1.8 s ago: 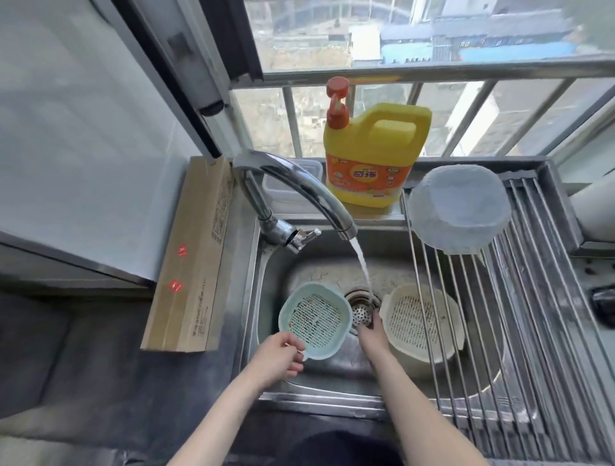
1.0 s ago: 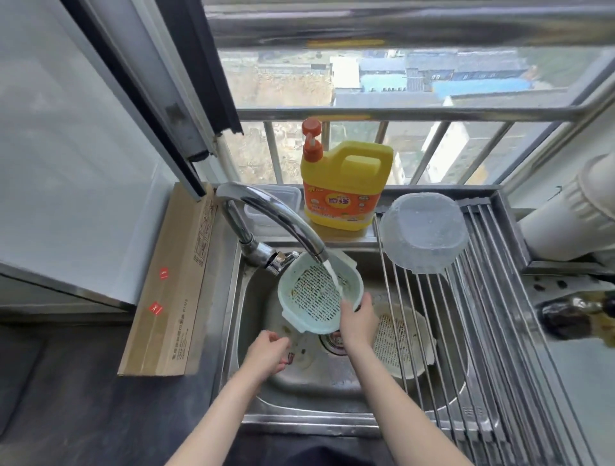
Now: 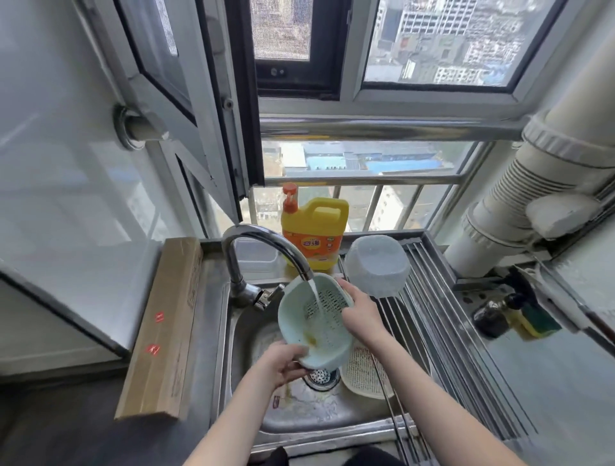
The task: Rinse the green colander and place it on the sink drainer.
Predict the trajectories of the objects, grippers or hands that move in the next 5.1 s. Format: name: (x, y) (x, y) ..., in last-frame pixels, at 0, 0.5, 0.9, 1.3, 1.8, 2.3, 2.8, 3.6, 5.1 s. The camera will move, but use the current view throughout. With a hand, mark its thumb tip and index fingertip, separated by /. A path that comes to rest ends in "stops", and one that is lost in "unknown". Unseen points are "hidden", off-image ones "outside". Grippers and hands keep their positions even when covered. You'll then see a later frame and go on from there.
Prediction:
green plastic colander: (316, 321) (325, 315) (320, 305) (324, 320) (328, 329) (322, 334) (347, 338) (312, 298) (296, 310)
left hand: (307, 356)/(307, 348) (301, 317)/(304, 316) (330, 332)/(324, 331) (315, 312)/(310, 319) (308, 337)/(309, 332) (295, 350)/(304, 337) (315, 365)/(327, 347) (292, 317)/(277, 287) (262, 323)/(263, 305)
right hand: (345, 313)/(332, 277) (327, 295)/(335, 272) (323, 281)/(338, 262) (328, 284)/(337, 283) (338, 289)/(336, 284) (336, 303)/(327, 291) (326, 326)/(316, 325) (314, 343)/(305, 333) (332, 319)/(344, 280)

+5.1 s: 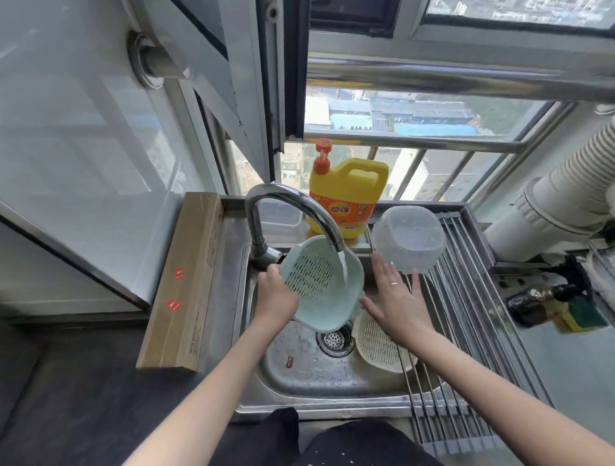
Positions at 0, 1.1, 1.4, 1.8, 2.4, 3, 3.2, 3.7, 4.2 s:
green plastic colander: (322, 282) (327, 282) (343, 299) (341, 287) (338, 287) (333, 285) (330, 281) (343, 275) (340, 320)
left hand: (283, 290)/(284, 271) (314, 323)/(324, 311) (319, 325)/(315, 306) (316, 301)/(320, 276) (322, 308)/(301, 264) (299, 288)/(303, 262) (287, 286)/(288, 248) (330, 296)/(313, 249) (314, 287)/(327, 269)
right hand: (358, 293)/(374, 253) (392, 264)/(353, 268) (375, 274)/(356, 293) (376, 262)/(366, 275) (350, 275)/(362, 259) (363, 274)/(350, 273) (370, 253)/(353, 265) (367, 257)/(366, 273) (343, 276)/(329, 275)

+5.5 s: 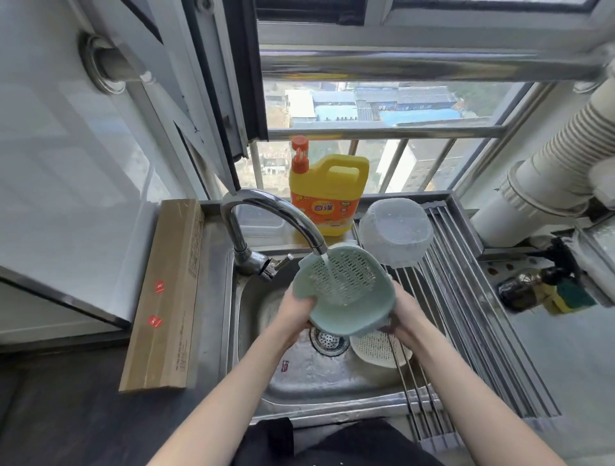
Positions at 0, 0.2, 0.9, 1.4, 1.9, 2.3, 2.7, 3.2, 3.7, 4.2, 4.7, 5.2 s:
green plastic colander: (344, 289) (345, 276) (329, 294) (339, 286) (326, 299) (337, 320) (317, 325) (321, 317) (320, 351) (313, 345) (344, 361) (436, 294)
left hand: (315, 298)/(320, 280) (320, 274)/(317, 264) (294, 312)/(300, 293) (306, 272)/(322, 280) (306, 317)/(313, 310) (306, 328)/(314, 303) (287, 321)/(282, 301) (282, 313)/(281, 300) (284, 336)/(269, 290) (290, 333)/(277, 314) (318, 365)/(303, 342) (409, 305)/(399, 277)
right hand: (378, 275)/(365, 283) (395, 275)/(366, 287) (354, 279)/(351, 267) (380, 261)/(357, 269) (322, 354)/(325, 346) (361, 311)/(368, 306) (355, 330)/(342, 326) (358, 331)/(353, 307) (334, 338)/(341, 323) (324, 320)/(356, 308) (355, 336)/(366, 322) (462, 275)/(455, 275)

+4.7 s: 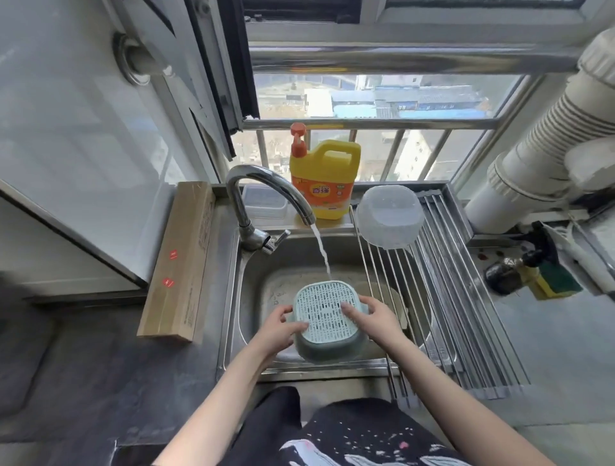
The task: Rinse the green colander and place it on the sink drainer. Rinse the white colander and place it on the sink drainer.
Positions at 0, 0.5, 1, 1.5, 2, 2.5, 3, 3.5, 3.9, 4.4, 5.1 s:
green plastic colander: (328, 320) (414, 265) (418, 262) (413, 259) stops
white plastic colander: (386, 306) (386, 306) (386, 306) (376, 309) (369, 311) (349, 292) (298, 281) (296, 286) (320, 276) (323, 277) (305, 282)
left hand: (307, 327)/(296, 309) (392, 278)/(387, 255) (377, 261)/(370, 253) (349, 299)/(348, 309) (354, 310)/(351, 307) (325, 306)/(327, 297) (272, 306)/(267, 288) (273, 315)/(279, 301) (295, 280)/(295, 279) (297, 279)/(300, 270) (288, 296)/(293, 284)
right hand: (341, 301)/(354, 294) (443, 252)/(439, 255) (456, 247)/(453, 245) (361, 312)/(352, 286) (380, 309)/(379, 283) (381, 312)/(379, 278) (328, 279)/(341, 254) (297, 247)/(306, 240) (318, 236)/(332, 236) (299, 243)/(303, 213) (300, 244)/(298, 235)

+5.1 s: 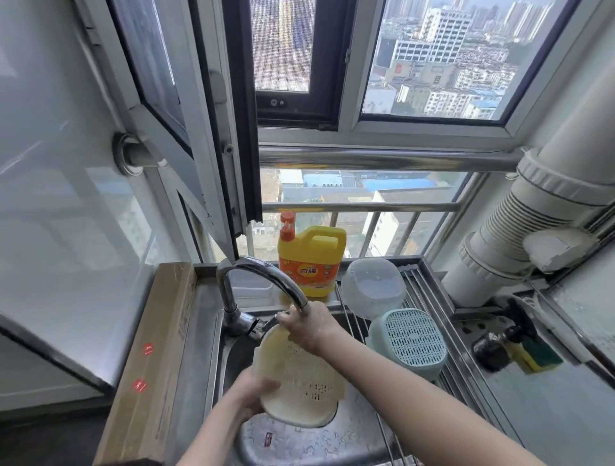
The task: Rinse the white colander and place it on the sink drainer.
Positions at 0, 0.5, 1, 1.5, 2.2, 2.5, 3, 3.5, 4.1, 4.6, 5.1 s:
white plastic colander: (299, 376) (305, 370) (329, 395) (320, 394) (324, 375) (333, 386) (349, 396) (325, 377) (321, 351) (337, 376) (311, 365)
left hand: (280, 392)/(283, 376) (284, 390)/(288, 383) (305, 406)/(305, 394) (305, 410)/(300, 410) (257, 359)/(260, 377) (267, 385)/(272, 389) (313, 388)/(323, 366) (301, 372)/(309, 376) (299, 392)/(312, 368) (315, 379)/(322, 373) (280, 341)/(303, 361)
right hand: (292, 331)/(288, 320) (317, 324)/(303, 304) (325, 346)/(293, 323) (310, 349)/(313, 336) (349, 332)/(336, 319) (348, 338)/(335, 329) (339, 355)/(313, 315) (339, 332)/(311, 321) (344, 326)/(340, 307) (337, 328)/(315, 324) (350, 359)/(335, 325)

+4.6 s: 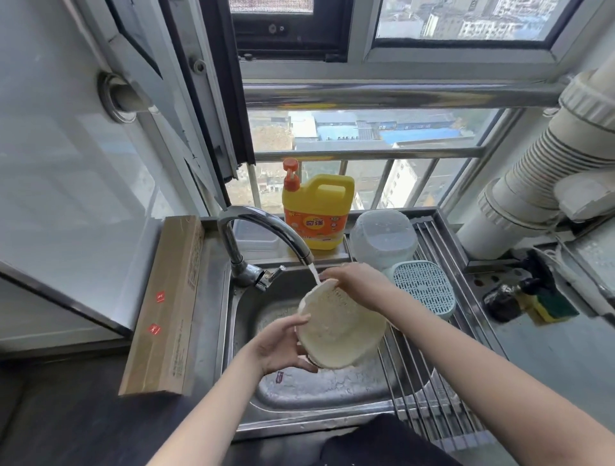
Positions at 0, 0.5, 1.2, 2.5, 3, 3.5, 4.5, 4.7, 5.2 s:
white plastic colander: (341, 325) (316, 314) (317, 307) (314, 301) (294, 333) (288, 342) (277, 338) (299, 344) (325, 345)
left hand: (319, 327)/(327, 321) (285, 291)/(308, 310) (293, 282)/(299, 283) (309, 286)/(277, 267) (302, 354)/(278, 314) (289, 362)/(271, 322) (262, 330)/(255, 325) (280, 346)/(265, 324) (303, 342)/(294, 317)
right hand: (342, 279)/(321, 276) (355, 309)/(340, 276) (325, 288)/(326, 262) (337, 286)/(339, 290) (339, 279)/(333, 274) (282, 264)/(286, 273) (294, 322)/(313, 313) (318, 334)/(342, 320) (354, 315)/(348, 321)

